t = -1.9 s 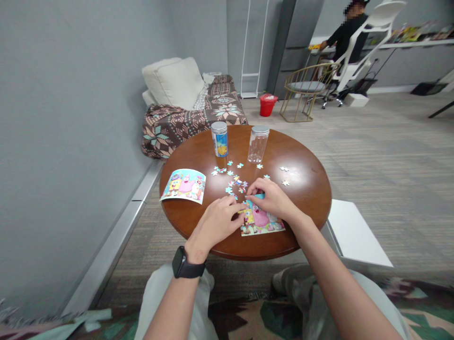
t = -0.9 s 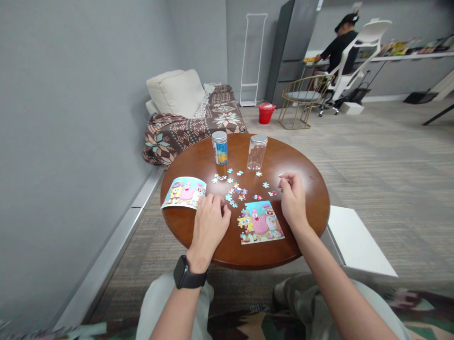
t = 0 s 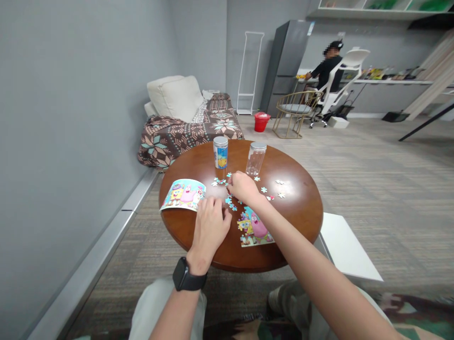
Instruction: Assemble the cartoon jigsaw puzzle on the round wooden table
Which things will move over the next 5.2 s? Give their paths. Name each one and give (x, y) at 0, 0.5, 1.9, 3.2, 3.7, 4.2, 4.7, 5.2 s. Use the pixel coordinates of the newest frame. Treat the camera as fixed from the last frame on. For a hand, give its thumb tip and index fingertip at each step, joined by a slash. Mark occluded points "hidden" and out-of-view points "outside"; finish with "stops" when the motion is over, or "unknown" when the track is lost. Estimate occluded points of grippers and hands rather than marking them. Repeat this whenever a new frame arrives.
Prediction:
small blue patterned jigsaw piece: (228, 184) (226, 189) (242, 205) (240, 210) stops
left hand: (223, 210)/(225, 210) (224, 210)/(225, 210) (237, 217)/(240, 219) (235, 214)/(236, 213) (235, 215)/(239, 212) (237, 217)/(241, 217) (233, 214)/(238, 212) (229, 214)/(233, 210)
right hand: (231, 185)/(230, 186) (228, 193)/(226, 191) (245, 204)/(244, 207) (243, 209)/(243, 210) (245, 207)/(243, 208) (247, 204)/(246, 206) (241, 187)/(239, 188) (233, 193)/(233, 191)

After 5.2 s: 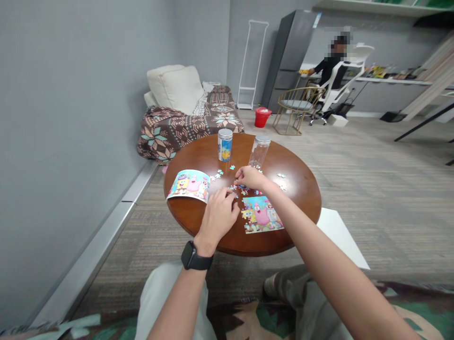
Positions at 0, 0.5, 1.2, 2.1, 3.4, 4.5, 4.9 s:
small multicolored jigsaw piece: (236, 182) (246, 189) (252, 200) (251, 201) (251, 202) (244, 215) (245, 218)
left hand: (234, 203)/(237, 200) (236, 202)/(240, 200) (249, 206)/(248, 206) (250, 204)/(248, 208) (247, 203)/(246, 211) (249, 230)/(240, 228) (250, 228)/(239, 228)
right hand: (236, 184)/(237, 182) (247, 189)/(247, 189) (253, 202)/(255, 201) (251, 206)/(252, 201) (253, 205)/(253, 205) (248, 215)/(244, 220) (247, 219)/(244, 221)

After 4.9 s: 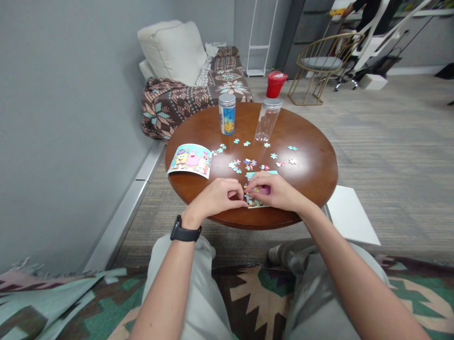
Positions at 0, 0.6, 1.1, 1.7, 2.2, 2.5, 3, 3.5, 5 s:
small purple patterned jigsaw piece: hidden hidden (263, 167) (263, 167) (256, 163) (258, 165) (247, 165) (248, 167) (246, 169)
left hand: (251, 204)/(240, 203) (248, 207)/(248, 185) (249, 208)/(249, 183) (238, 182)/(240, 173) stops
right hand: (249, 195)/(245, 196) (267, 174)/(258, 170) (289, 164)/(283, 160) (281, 168)/(269, 169) (256, 165)/(255, 164) (259, 167)/(257, 165) (250, 167)/(244, 167) (248, 172)/(247, 169) (248, 172)/(245, 172)

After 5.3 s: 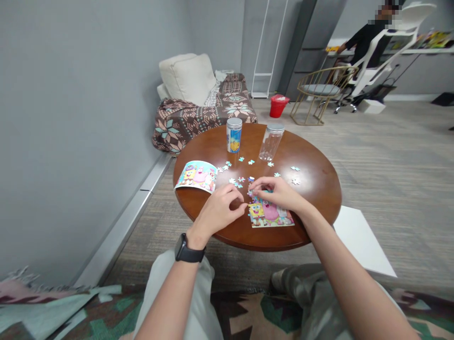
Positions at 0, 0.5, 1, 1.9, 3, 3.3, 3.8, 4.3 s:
left hand: (244, 204)/(244, 205) (251, 220)/(252, 215) (251, 220)/(252, 215) (251, 221)/(254, 208) (237, 197)/(236, 188) (241, 195)/(240, 187) (235, 194)/(238, 188) (232, 192)/(234, 187)
right hand: (252, 194)/(248, 192) (252, 198)/(249, 199) (251, 199)/(251, 201) (259, 187)/(255, 190) (298, 181)/(288, 177) (259, 184)/(252, 185) (246, 187)/(241, 187) (269, 176)/(263, 176)

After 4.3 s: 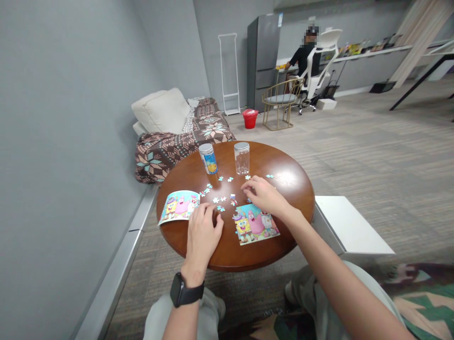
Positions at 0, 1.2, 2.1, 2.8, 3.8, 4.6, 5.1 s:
cartoon reference picture sheet: (180, 206) (184, 213) (181, 220) (180, 221) (180, 226) (185, 224) (174, 222)
left hand: (216, 215)/(217, 209) (218, 211)/(209, 210) (215, 212)/(203, 208) (214, 213)/(204, 207) (209, 225)/(204, 207) (212, 227)/(209, 212) (176, 211)/(162, 202)
right hand: (247, 190)/(242, 191) (283, 185)/(278, 184) (282, 188)/(277, 189) stops

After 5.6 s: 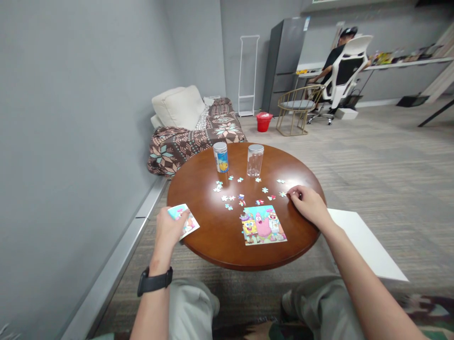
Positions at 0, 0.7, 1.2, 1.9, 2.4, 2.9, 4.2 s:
cartoon reference picture sheet: (177, 223) (210, 209) (189, 192) (178, 194) (179, 194) (180, 194) (205, 198)
left hand: (183, 210)/(173, 211) (212, 203)/(207, 187) (174, 206)/(181, 193) (166, 202)/(174, 199) (166, 203)/(174, 200) (165, 202)/(171, 191) (210, 215)/(212, 204)
right hand: (293, 195)/(288, 196) (292, 195)/(288, 196) (292, 195)/(289, 196) (293, 195)/(289, 196) (293, 195)/(289, 196) (293, 195)/(288, 196) (231, 183)/(231, 183)

